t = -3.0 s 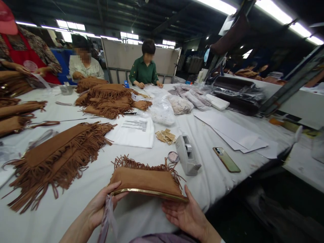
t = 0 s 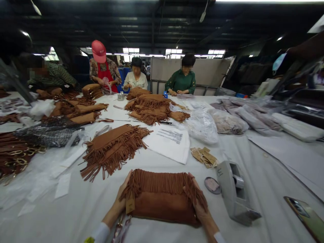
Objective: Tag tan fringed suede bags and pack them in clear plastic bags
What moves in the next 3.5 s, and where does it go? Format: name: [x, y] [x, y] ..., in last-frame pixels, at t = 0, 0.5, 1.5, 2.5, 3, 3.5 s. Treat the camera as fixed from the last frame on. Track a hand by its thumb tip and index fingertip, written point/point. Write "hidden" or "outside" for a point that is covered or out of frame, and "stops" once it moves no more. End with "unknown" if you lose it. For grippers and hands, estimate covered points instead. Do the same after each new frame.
left hand: [135, 183]/[132, 170] [143, 188]/[143, 179] [143, 207]/[148, 188] [178, 188]/[180, 187] outside/[124, 241] [130, 219]/[135, 219]
right hand: [188, 187]/[185, 177] [180, 186]/[180, 177] [152, 203]/[147, 201] [180, 204]/[171, 199] [162, 211]/[157, 199] [160, 205]/[155, 197]

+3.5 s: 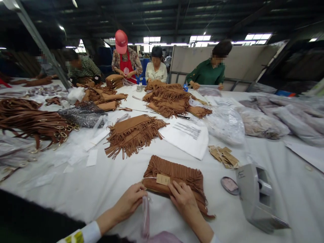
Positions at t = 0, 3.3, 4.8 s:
tan fringed suede bag with tag: [175, 184] [175, 190] [172, 192]
small translucent tissue sheet: hidden [243, 164] [169, 195]
left hand: [146, 197]/[150, 198] [163, 201]/[167, 187] [163, 203]/[169, 189]
right hand: [172, 193]/[169, 185] [237, 163]/[234, 164] [176, 208]/[164, 197]

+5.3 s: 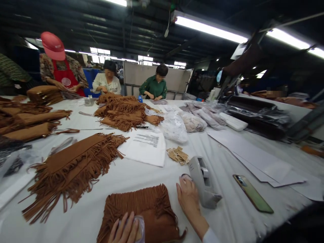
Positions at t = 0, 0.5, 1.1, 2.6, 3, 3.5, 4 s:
tan fringed suede bag with tag: [139, 216] [142, 199] stops
clear plastic bag with printed text: [144, 146] [146, 145] [147, 147] [148, 145] [147, 147] [148, 145] [142, 160]
left hand: [131, 231]/[140, 219] [121, 200]/[121, 185] [139, 154]/[137, 146] [137, 147]/[136, 149] [123, 144]/[126, 146] [126, 139]/[126, 140] [117, 151]/[115, 156]
right hand: [178, 183]/[178, 178] [162, 164]/[161, 167] [149, 151]/[149, 155] [150, 154]/[148, 154] [165, 157]/[161, 156] [171, 148]/[170, 149] [166, 152]/[168, 158]

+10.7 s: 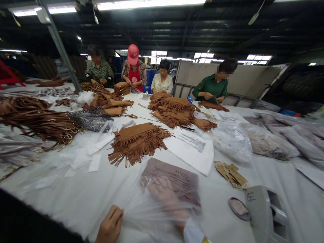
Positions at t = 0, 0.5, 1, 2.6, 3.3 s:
clear plastic bag with printed text: [159, 202] [161, 204] [168, 222] [164, 235] [160, 230]
left hand: [119, 212]/[122, 216] [119, 213]/[118, 216] [135, 208]/[132, 210] unknown

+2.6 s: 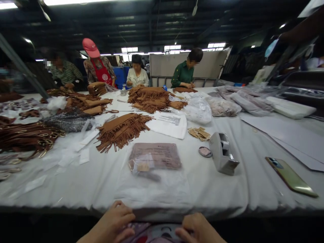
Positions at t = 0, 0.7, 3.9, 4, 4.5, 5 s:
clear plastic bag with printed text: [153, 175] [151, 175] [154, 167] [153, 166] [152, 171] [153, 170]
right hand: [175, 220]/[177, 223] [170, 220]/[164, 217] [156, 173]/[153, 173] [154, 174]/[151, 175] [174, 183]/[170, 179] [190, 180]/[176, 176]

